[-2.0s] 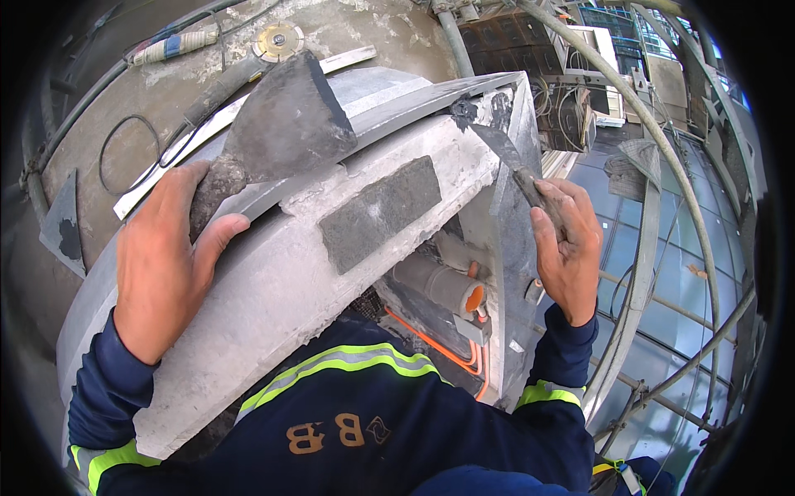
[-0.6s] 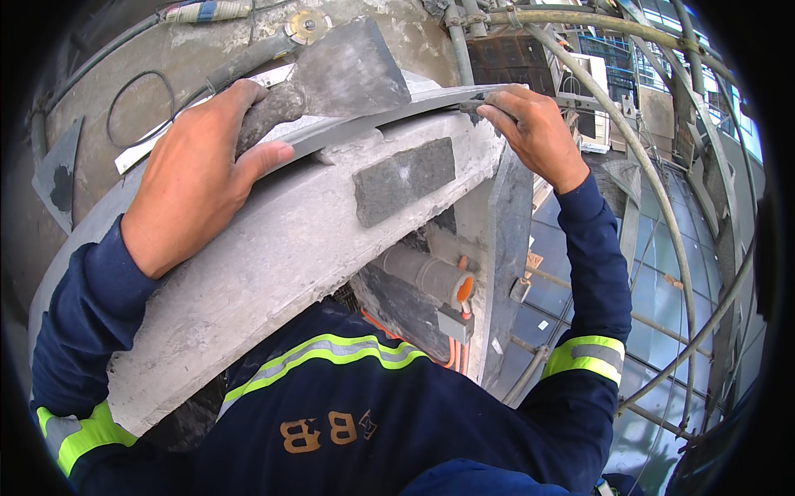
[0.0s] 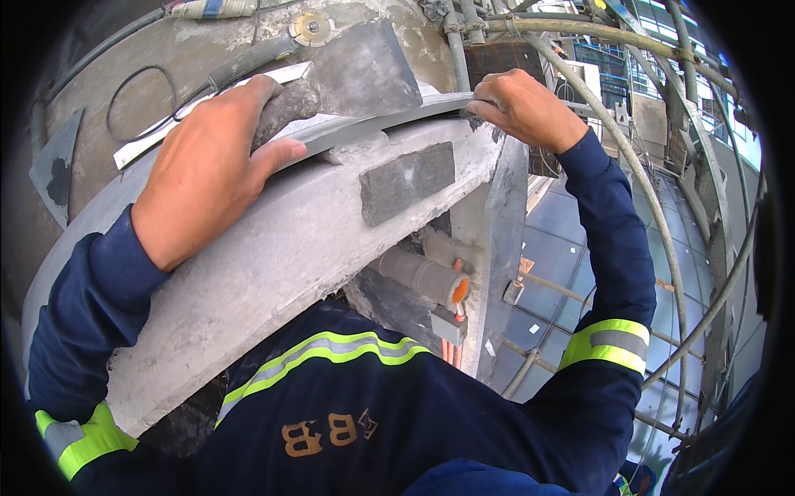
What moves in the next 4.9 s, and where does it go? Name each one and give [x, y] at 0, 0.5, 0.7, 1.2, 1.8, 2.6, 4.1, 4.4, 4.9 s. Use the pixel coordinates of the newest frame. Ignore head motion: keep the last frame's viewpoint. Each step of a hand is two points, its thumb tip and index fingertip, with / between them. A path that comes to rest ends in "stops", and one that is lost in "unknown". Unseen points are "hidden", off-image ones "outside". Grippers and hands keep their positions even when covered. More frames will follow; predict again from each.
wide-bladed metal scraper: [329, 87] [331, 87] [331, 83] [334, 85] [332, 84] [319, 93] [315, 105] [330, 95] [333, 89]
narrow putty knife: [470, 113] [492, 107] [489, 106] [458, 116] [487, 115] [537, 122] [522, 106] [546, 124] [506, 128]
left hand: [289, 143]/[266, 94] [291, 145]/[270, 92] [289, 146]/[265, 94] [288, 143]/[266, 92] [283, 147]/[262, 97] [269, 151]/[250, 104] [268, 165]/[250, 114] [283, 156]/[256, 110] [282, 151]/[260, 105]
right hand: [473, 107]/[481, 103] [507, 100]/[510, 93] [506, 109]/[509, 101] [465, 119]/[472, 112] [501, 121]/[504, 111] [549, 124]/[551, 120] [534, 108]/[532, 101] [567, 132]/[566, 125] [525, 141]/[528, 132]

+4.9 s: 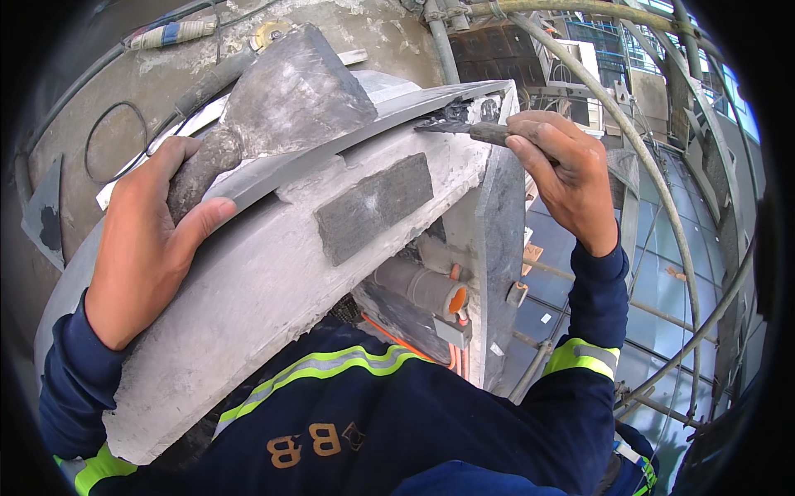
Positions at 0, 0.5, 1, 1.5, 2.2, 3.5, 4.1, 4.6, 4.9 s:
wide-bladed metal scraper: [267, 122] [267, 122] [268, 121] [267, 120] [265, 118] [497, 272] [494, 303] [502, 297] [498, 316]
narrow putty knife: [484, 131] [433, 120] [465, 119] [444, 117] [500, 131] [540, 270] [521, 323] [538, 328] [532, 322]
right hand: [508, 145]/[512, 133] [449, 130]/[448, 116] [491, 128]/[493, 117] [459, 118]/[462, 110] [532, 133]/[528, 121] [529, 300]/[532, 261] [507, 352]/[513, 322] [532, 350]/[528, 326] [523, 337]/[510, 338]

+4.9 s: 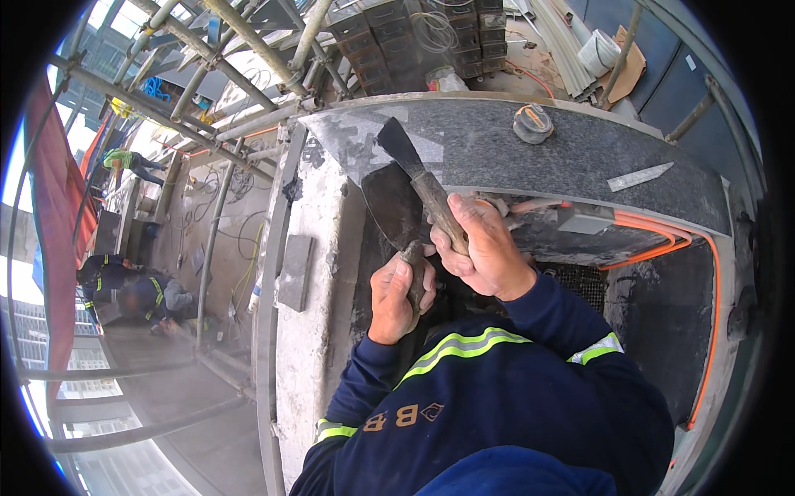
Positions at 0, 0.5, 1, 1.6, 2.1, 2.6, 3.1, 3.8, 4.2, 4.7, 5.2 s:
wide-bladed metal scraper: [401, 226] [382, 235] [363, 229] [374, 224] [368, 215] [363, 214] [368, 219] [236, 291] [248, 301] stops
narrow putty knife: [425, 184] [446, 233] [408, 254] [429, 197] [434, 181] [497, 192] [432, 215] [330, 177] [319, 161] [321, 165] [320, 152]
left hand: [396, 260]/[428, 247] [382, 269]/[412, 251] [362, 265]/[397, 253] [371, 260]/[400, 246] [371, 250]/[390, 234] [365, 253]/[344, 242] [372, 268]/[346, 248] [245, 314]/[234, 314] [255, 323]/[244, 323] stops
right hand: [455, 196]/[434, 222] [482, 225]/[463, 264] [446, 257]/[434, 292] [460, 210]/[449, 245] [443, 229]/[437, 216] [524, 223]/[501, 209] [464, 230]/[451, 256] [349, 179]/[335, 167] [337, 155]/[325, 150] [339, 156]/[323, 158] [334, 144]/[319, 147]

